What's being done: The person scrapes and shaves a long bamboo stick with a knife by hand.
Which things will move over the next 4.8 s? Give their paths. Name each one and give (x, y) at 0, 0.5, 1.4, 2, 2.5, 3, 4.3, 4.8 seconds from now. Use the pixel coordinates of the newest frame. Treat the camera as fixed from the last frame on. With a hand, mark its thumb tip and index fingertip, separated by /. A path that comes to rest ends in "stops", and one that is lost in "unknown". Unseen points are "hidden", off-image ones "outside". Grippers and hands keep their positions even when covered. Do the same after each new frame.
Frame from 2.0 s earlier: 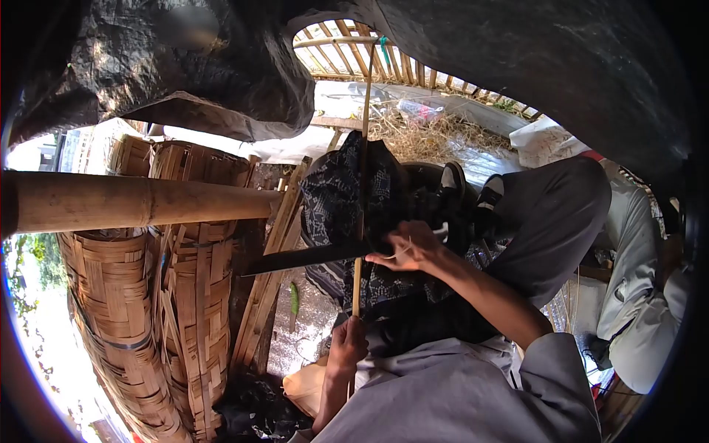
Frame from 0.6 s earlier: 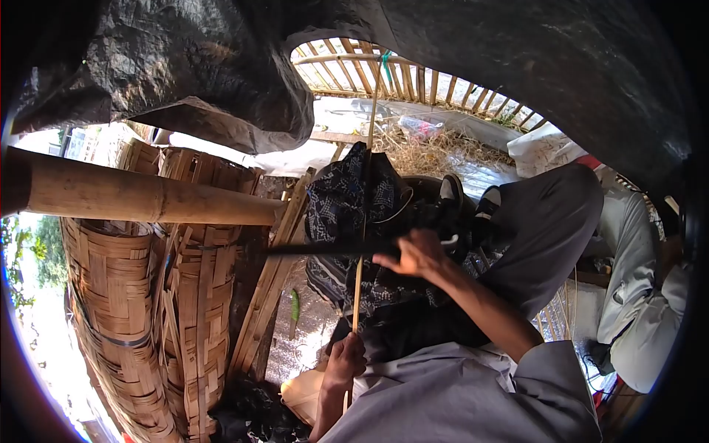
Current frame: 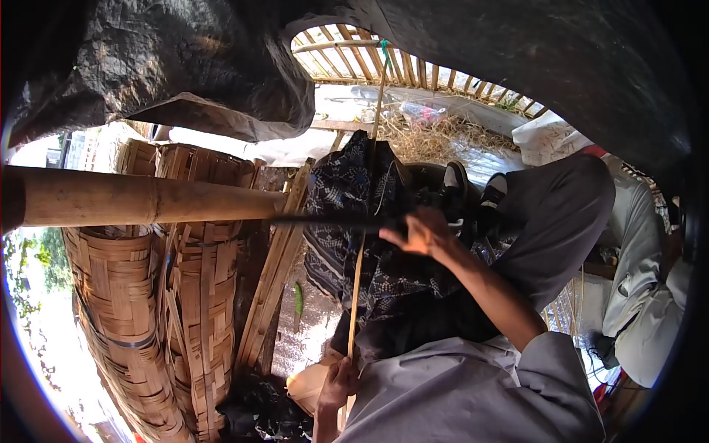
long thin bamboo stick: (363, 236) (366, 220) (368, 203) (368, 204) (365, 207) (370, 219) (369, 236) (366, 226)
large knife with metal handle: (354, 223) (348, 238) (336, 233) (338, 248) (335, 247) (338, 195) (339, 204) (336, 242)
left hand: (345, 358)/(347, 377) (341, 352)/(350, 360) (362, 239)/(369, 249) (365, 251)/(373, 264) (365, 254)/(372, 257) (371, 273)/(378, 284) (357, 320)/(361, 334) (358, 257)/(359, 271)
right hand: (384, 232)/(411, 232) (376, 252)/(406, 248) (370, 247)/(382, 232) (371, 256)/(384, 243) (364, 259)/(382, 244) (363, 213)/(374, 214) (372, 222)/(380, 226) (366, 253)/(383, 245)

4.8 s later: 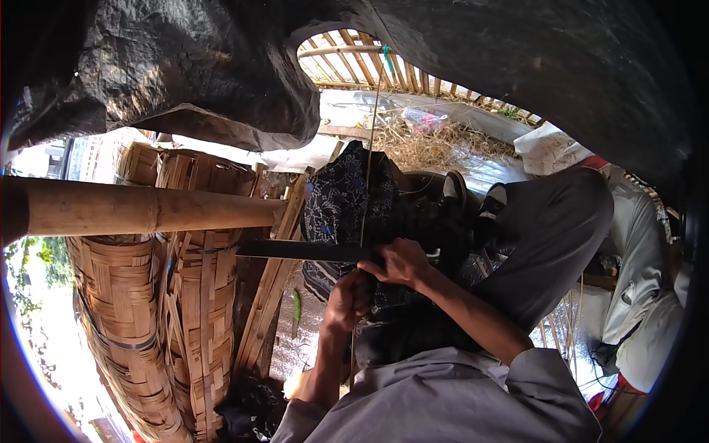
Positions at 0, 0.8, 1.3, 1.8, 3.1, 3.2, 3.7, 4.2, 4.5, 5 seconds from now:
long thin bamboo stick: (362, 238) (355, 250) (356, 249) (357, 251) (362, 254) (361, 256) (363, 253) (363, 259) (362, 256) (351, 192)
large knife with metal handle: (332, 254) (328, 246) (330, 234) (335, 270) (344, 277) (345, 236) (346, 284) (354, 225) (358, 230) (403, 169)
left hand: (354, 268)/(354, 283) (347, 324)/(349, 343) (350, 319)/(350, 340) (354, 293)/(360, 309) (353, 334)/(354, 353) (352, 335)/(353, 354) (352, 338)/(350, 358) (351, 351)/(350, 370) (348, 360)/(349, 378) (340, 344)/(345, 361)
right hand: (361, 265)/(379, 257) (353, 255)/(362, 246) (353, 249)/(369, 246) (358, 279)/(382, 268) (368, 279)/(391, 266) (369, 262)/(394, 257) (373, 282)/(397, 272) (375, 257)/(397, 254) (379, 256)/(400, 253) (425, 217)/(428, 246)

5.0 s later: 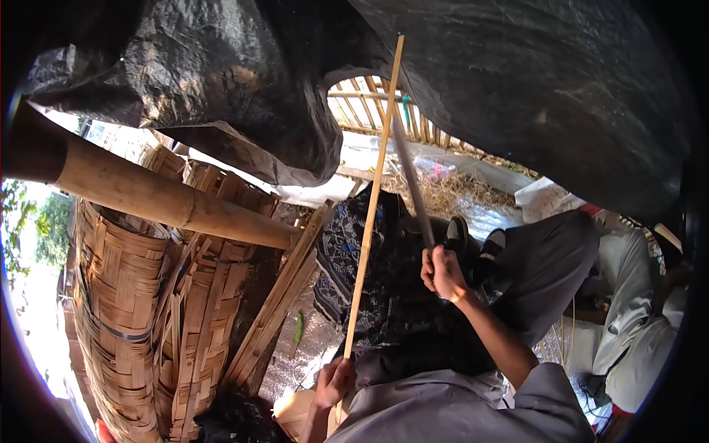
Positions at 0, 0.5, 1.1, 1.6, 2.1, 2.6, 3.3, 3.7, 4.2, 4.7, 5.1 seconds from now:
long thin bamboo stick: (370, 221) (401, 164) (365, 176) (305, 179) (347, 210) (392, 196) (397, 175) (403, 181) (395, 190) (384, 187) (387, 188)
large knife with metal handle: (418, 205) (509, 149) (502, 167) (524, 181) (520, 156) (502, 170) (399, 280) (402, 224) (385, 263) (382, 245) (378, 270)
left hand: (345, 357)/(348, 374) (376, 265)/(385, 268) (370, 279)/(359, 283) (327, 327)/(326, 333) (346, 332)/(336, 338) (382, 292)/(393, 312) (384, 272)/(395, 280) (384, 259)/(399, 273) (384, 259)/(397, 270) (378, 259)/(395, 267) (380, 271)/(393, 283)
right hand: (433, 245)/(433, 272) (524, 170)/(503, 211) (504, 196)/(490, 230) (524, 202)/(507, 237) (536, 192)/(515, 231) (526, 235)/(515, 271) (432, 294)/(452, 274) (433, 255)/(456, 239) (418, 276)/(442, 253) (412, 258)/(440, 234) (408, 273)/(435, 248)

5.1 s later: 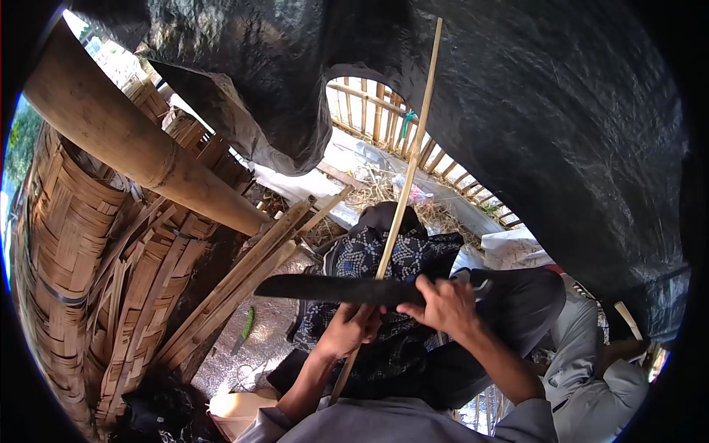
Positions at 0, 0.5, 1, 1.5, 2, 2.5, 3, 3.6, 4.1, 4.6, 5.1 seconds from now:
long thin bamboo stick: (401, 210) (403, 209) (414, 191) (415, 191) (414, 187) (417, 177) (423, 185) (437, 198) (457, 189) (468, 204) (471, 207)
large knife with metal handle: (366, 291) (368, 273) (374, 284) (383, 269) (398, 251) (391, 281) (411, 225) (419, 217) (432, 204) (487, 148) (412, 293)
left hand: (372, 295)/(382, 309) (372, 298)/(380, 316) (374, 302)/(377, 325) (379, 299)/(381, 324) (381, 296)/(377, 322) (378, 297)/(377, 322) (385, 299)/(379, 324) (392, 310)/(388, 335) (399, 322)/(397, 346) (401, 333)/(403, 355) (411, 329)/(411, 351)
right hand: (400, 302)/(427, 281) (402, 307)/(431, 285) (414, 297)/(440, 265) (421, 288)/(448, 263) (428, 279)/(451, 253) (427, 293)/(447, 265) (439, 264)/(458, 245) (442, 260)/(462, 244) (458, 247)/(476, 245) (497, 207)/(498, 224) (452, 296)/(469, 263)

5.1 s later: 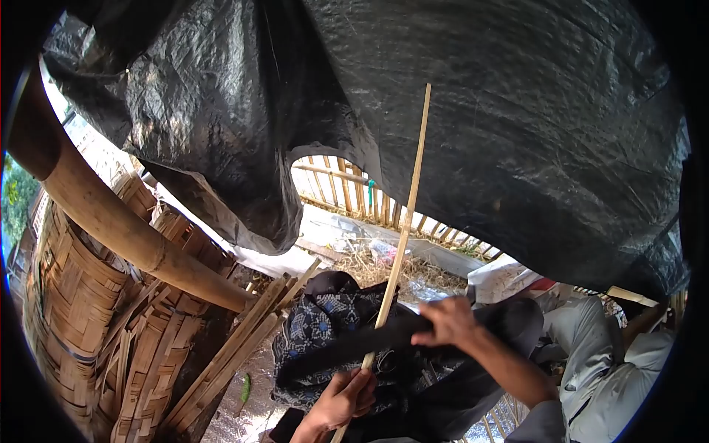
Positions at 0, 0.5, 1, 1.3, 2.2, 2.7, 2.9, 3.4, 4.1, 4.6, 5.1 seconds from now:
long thin bamboo stick: (400, 257) (385, 261) (376, 259) (376, 257) (374, 257) (379, 250) (379, 250) (378, 252) (382, 266) (381, 263) (385, 275)
large knife with metal handle: (371, 340) (359, 349) (350, 339) (366, 263) (356, 292) (344, 333) (344, 332) (359, 301) (369, 279) (363, 318) (358, 339)
left hand: (365, 369)/(369, 387) (355, 355)/(372, 369) (349, 347)/(369, 350) (354, 355)/(370, 353) (358, 356)/(366, 344) (361, 346)/(370, 351) (364, 344)/(368, 362) (359, 340)/(368, 330) (360, 340)/(376, 337) (356, 335)/(374, 334) (367, 338)/(370, 338)
right hand: (408, 337)/(423, 304) (397, 352)/(412, 322) (388, 356)/(406, 326) (398, 319)/(415, 305) (394, 331)/(409, 310) (391, 349)/(404, 334) (386, 350)/(402, 328) (395, 334)/(411, 315) (404, 318)/(418, 305) (400, 334)/(414, 313) (396, 339)/(417, 323)

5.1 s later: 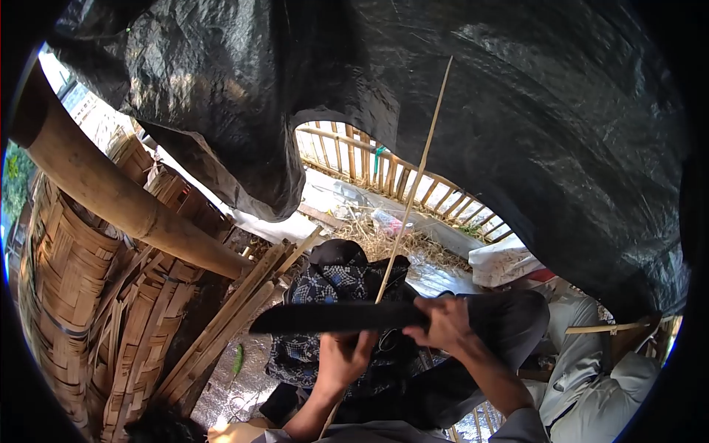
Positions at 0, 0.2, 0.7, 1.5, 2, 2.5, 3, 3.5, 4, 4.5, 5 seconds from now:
long thin bamboo stick: (395, 249) (393, 257) (379, 263) (372, 270) (375, 266) (379, 271) (386, 268) (371, 262) (355, 251) (350, 238) (337, 256)
large knife with metal handle: (360, 317) (389, 276) (347, 327) (374, 269) (364, 289) (352, 324) (351, 314) (415, 255) (453, 249) (456, 279) (449, 294)
left hand: (371, 318)/(374, 318) (374, 319)/(375, 313) (360, 318)/(371, 321) (357, 322)/(367, 319) (358, 323)/(365, 318) (361, 328)/(366, 336) (367, 325)/(371, 338) (347, 327)/(354, 338) (316, 342)/(324, 345) (322, 337)/(322, 350) (328, 346)/(326, 345)
right hand: (400, 320)/(423, 303) (409, 314)/(424, 301) (391, 329)/(404, 311) (397, 302)/(414, 300) (395, 314)/(413, 311) (384, 336)/(407, 324) (383, 333)/(407, 325) (424, 276)/(429, 279) (456, 258)/(429, 269) (448, 274)/(442, 277) (448, 268)/(448, 272)

